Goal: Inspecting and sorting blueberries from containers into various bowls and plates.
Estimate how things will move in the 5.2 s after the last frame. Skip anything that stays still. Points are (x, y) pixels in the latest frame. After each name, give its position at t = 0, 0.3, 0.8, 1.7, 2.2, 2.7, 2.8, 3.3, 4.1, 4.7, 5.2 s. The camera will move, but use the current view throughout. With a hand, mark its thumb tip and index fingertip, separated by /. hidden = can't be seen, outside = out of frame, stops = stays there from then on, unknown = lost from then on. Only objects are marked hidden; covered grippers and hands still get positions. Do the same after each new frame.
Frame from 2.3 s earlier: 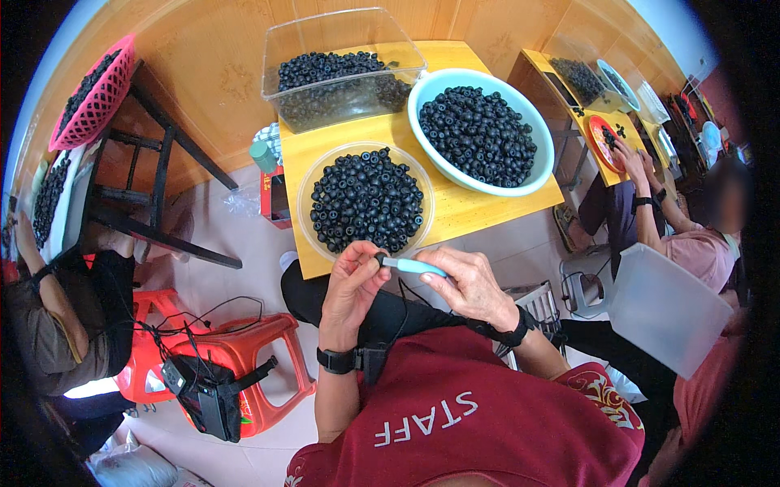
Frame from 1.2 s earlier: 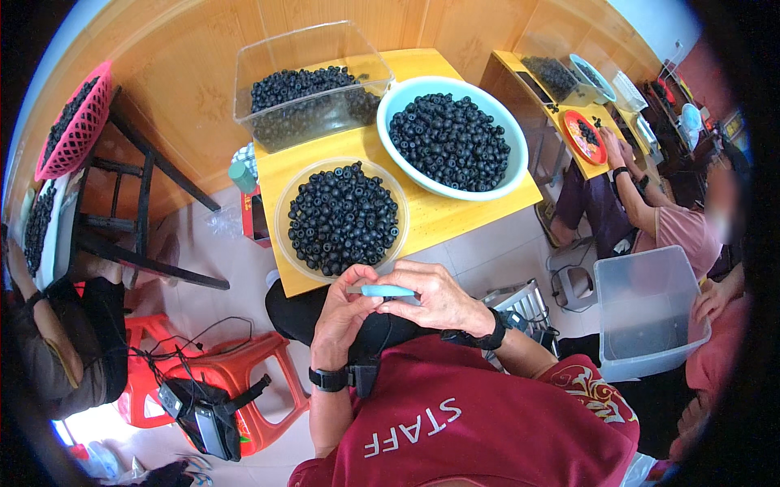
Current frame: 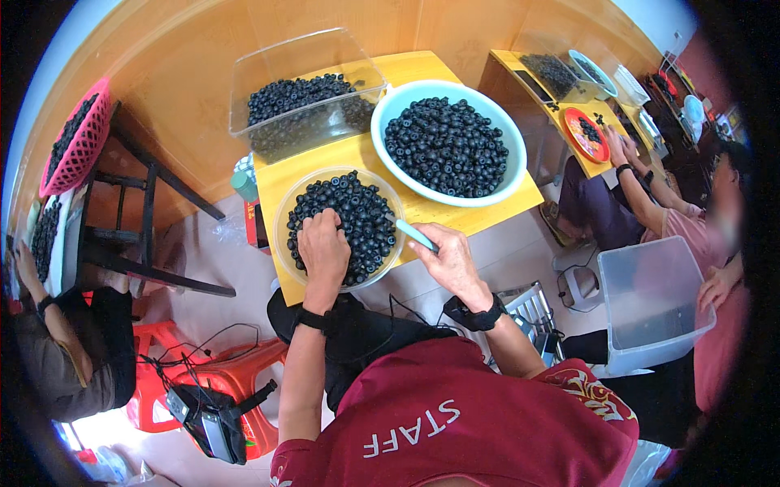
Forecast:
small knife with light blue handle: (412, 233) (419, 236) (375, 268) (374, 258) (372, 281) (374, 239) (358, 184) (302, 123) (367, 292) (387, 254) (386, 288)
dark blueberry: hidden (334, 224) (343, 264) (348, 282) (350, 273) (347, 276) (346, 277) (325, 291) (341, 285) (350, 305) hidden
left hand: (340, 229)/(337, 223) (336, 229)/(334, 219) (332, 265)/(335, 253) (340, 280)/(343, 271) (340, 275)/(343, 265) (336, 276)/(337, 268) (335, 279)/(337, 271) (316, 294)/(316, 282) (327, 286)/(326, 278) (337, 303)/(337, 292) (365, 282)/(362, 270)
right hand: (415, 245)/(413, 230) (418, 249)/(418, 233) (387, 277)/(378, 261) (395, 268)/(388, 254) (388, 287)/(379, 274) (385, 246)/(376, 231) (368, 198)/(363, 177) (312, 142)/(306, 104) (379, 303)/(372, 287) (394, 270)/(391, 257) (387, 297)/(382, 279)

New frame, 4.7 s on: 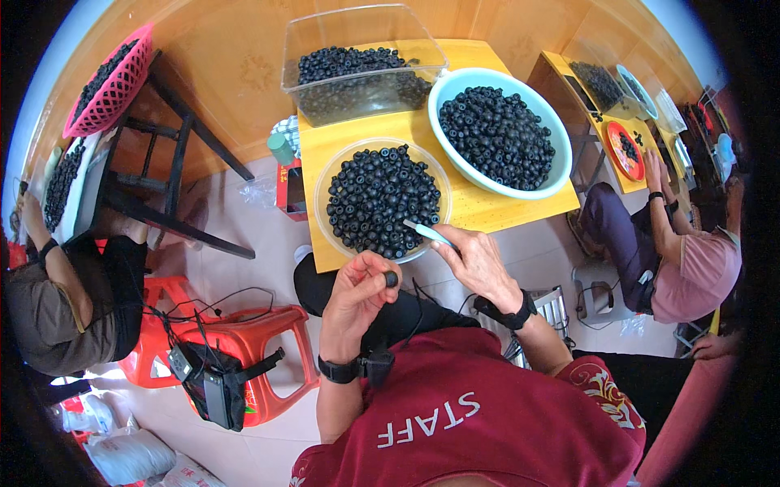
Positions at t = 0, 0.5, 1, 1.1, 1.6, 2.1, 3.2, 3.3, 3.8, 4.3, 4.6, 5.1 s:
small knife with light blue handle: (429, 233) (427, 266) (529, 118) (516, 141) (430, 229) (405, 250) (418, 249) (414, 252) (438, 248) (532, 149) (474, 217) (411, 251)
dark blueberry: hidden hidden (385, 199) (385, 202) (375, 225) (383, 240) (394, 257) (402, 262) (425, 265) hidden hidden hidden
dark blueberry: hidden hidden hidden hidden hidden hidden hidden hidden hidden hidden (382, 220) (380, 243)
left hand: (376, 275)/(378, 264) (404, 258)/(402, 245) (384, 207)/(389, 193) (388, 209)/(392, 196) (374, 229)/(376, 210) (377, 246)/(377, 229) (385, 259)/(385, 248) (393, 261)/(390, 248) (412, 264)/(409, 251) (376, 225)/(375, 212) (383, 228)/(379, 216) (373, 247)/(375, 233)
right hand: (435, 249)/(432, 237) (426, 276)/(424, 256) (520, 140)/(528, 117) (509, 161)/(516, 135) (445, 243)/(435, 221) (423, 259)/(413, 239) (411, 272)/(406, 244) (405, 274)/(401, 251) (428, 274)/(423, 259) (520, 160)/(527, 137) (467, 227)/(468, 208) (419, 260)/(414, 245)

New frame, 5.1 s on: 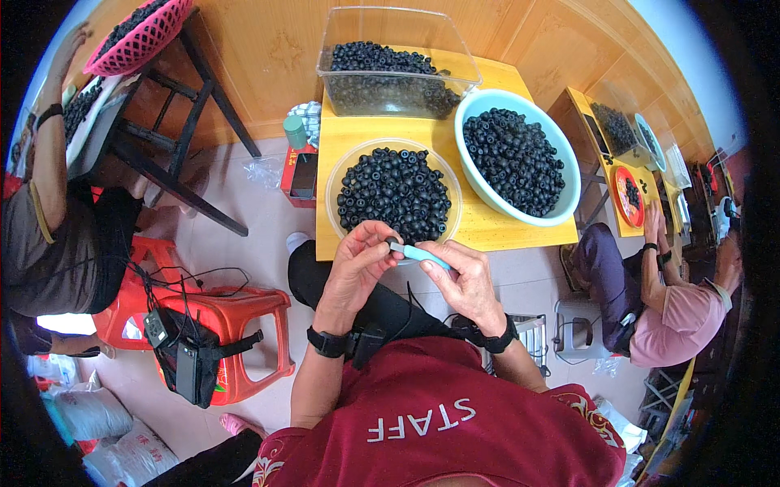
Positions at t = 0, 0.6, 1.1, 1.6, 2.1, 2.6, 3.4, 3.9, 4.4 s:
small knife with light blue handle: (419, 254) (417, 254) (440, 239) (418, 265) (430, 267) (496, 172) (481, 224) (463, 238) (419, 261)
dark blueberry: (391, 241) (391, 243) (391, 259) (393, 253) (407, 266) hidden hidden hidden hidden
left hand: (384, 243)/(388, 230) (381, 252)/(382, 233) (383, 261)/(382, 249) (384, 255)/(383, 244) (400, 266)/(398, 251) (373, 244)/(371, 232) (414, 237)/(418, 224) (386, 243)/(385, 221) (384, 249)/(387, 235)
right hand: (426, 264)/(423, 249) (424, 265)/(424, 249) (448, 247)/(448, 236) (426, 275)/(426, 258) (424, 281)/(426, 250) (495, 187)/(501, 164) (481, 237)/(483, 226) (462, 249)/(462, 237) (425, 272)/(425, 259)

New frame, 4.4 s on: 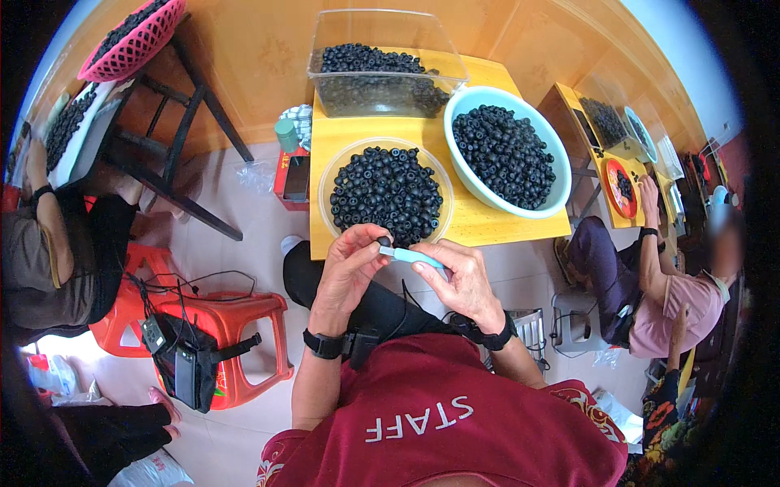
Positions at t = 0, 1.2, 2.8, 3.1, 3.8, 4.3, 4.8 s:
small knife with light blue handle: (412, 256) (430, 226) (514, 179) (494, 210) (426, 246) (420, 251) (449, 223)
dark blueberry: (384, 242) (387, 270) hidden hidden hidden hidden hidden
dark blueberry: hidden hidden hidden hidden (400, 230) (397, 239) (402, 256)
left hand: (377, 245)/(379, 231) (377, 265)/(376, 254) (389, 228)/(385, 220) (408, 210)/(401, 199) (393, 234)/(398, 217) (388, 241)/(389, 231) (395, 258)/(395, 247)
right hand: (418, 266)/(417, 254) (441, 243)/(443, 231) (505, 182)/(512, 169) (486, 216)/(489, 206) (433, 254)/(431, 243) (427, 260)/(428, 249) (453, 236)/(452, 227)

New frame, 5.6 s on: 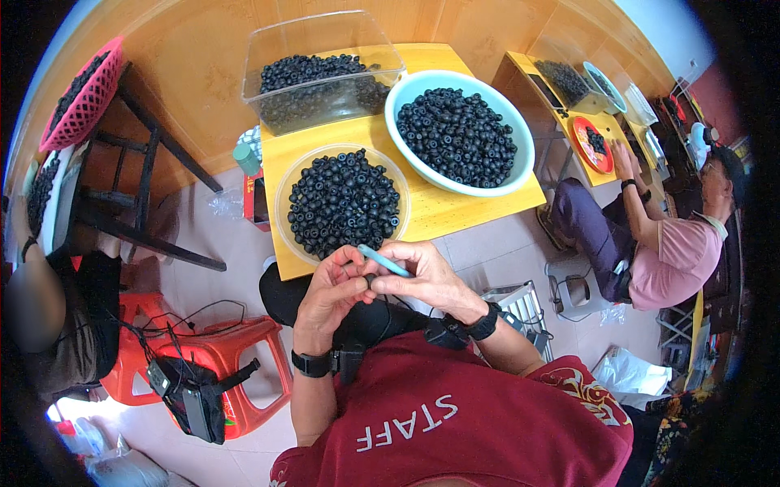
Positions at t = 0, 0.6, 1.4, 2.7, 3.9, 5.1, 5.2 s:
small knife with light blue handle: (383, 261) (465, 155) (426, 223) (380, 264) (383, 264) (481, 173) (473, 186)
dark blueberry: hidden hidden (360, 230) (356, 257) (370, 281) hidden hidden
left hand: (364, 283)/(358, 262) (344, 243)/(339, 236) (353, 232)/(360, 218) (346, 261)/(347, 247) (365, 283)/(355, 264) (363, 240)/(355, 232) (364, 239)/(357, 230)
right hand: (375, 286)/(371, 279) (465, 170)/(468, 152) (421, 233)/(418, 220) (390, 273)/(386, 255) (374, 288)/(370, 280) (476, 185)/(482, 173) (467, 197)/(471, 185)

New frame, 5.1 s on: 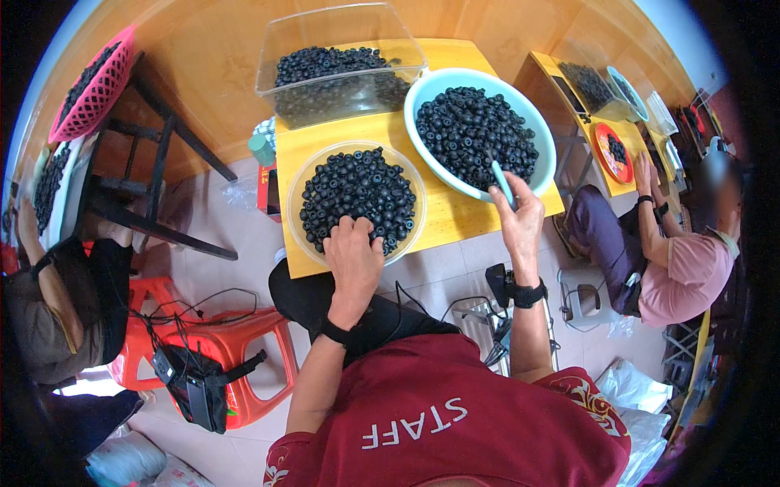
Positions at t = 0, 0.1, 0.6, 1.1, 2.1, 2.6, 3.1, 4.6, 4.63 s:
small knife with light blue handle: (501, 179) (493, 192) (415, 245) (397, 265) (432, 226) (396, 275) (486, 152) (420, 250) (417, 254)
dark blueberry: hidden hidden (370, 247) (370, 257) (370, 278) hidden hidden hidden hidden
left hand: (377, 240)/(368, 232) (378, 240)/(371, 231) (369, 256)/(370, 235) (363, 263)/(362, 246) (363, 287)/(357, 275) (380, 283)/(373, 266) (352, 262)/(350, 252) (363, 252)/(365, 240) (362, 253)/(364, 241)
right hand: (495, 191)/(502, 179) (485, 204)/(491, 191) (419, 255)/(414, 244) (404, 275)/(403, 261) (438, 239)/(437, 229) (392, 291)/(387, 275) (480, 169)/(486, 159) (422, 260)/(419, 244) (418, 265)/(415, 248)

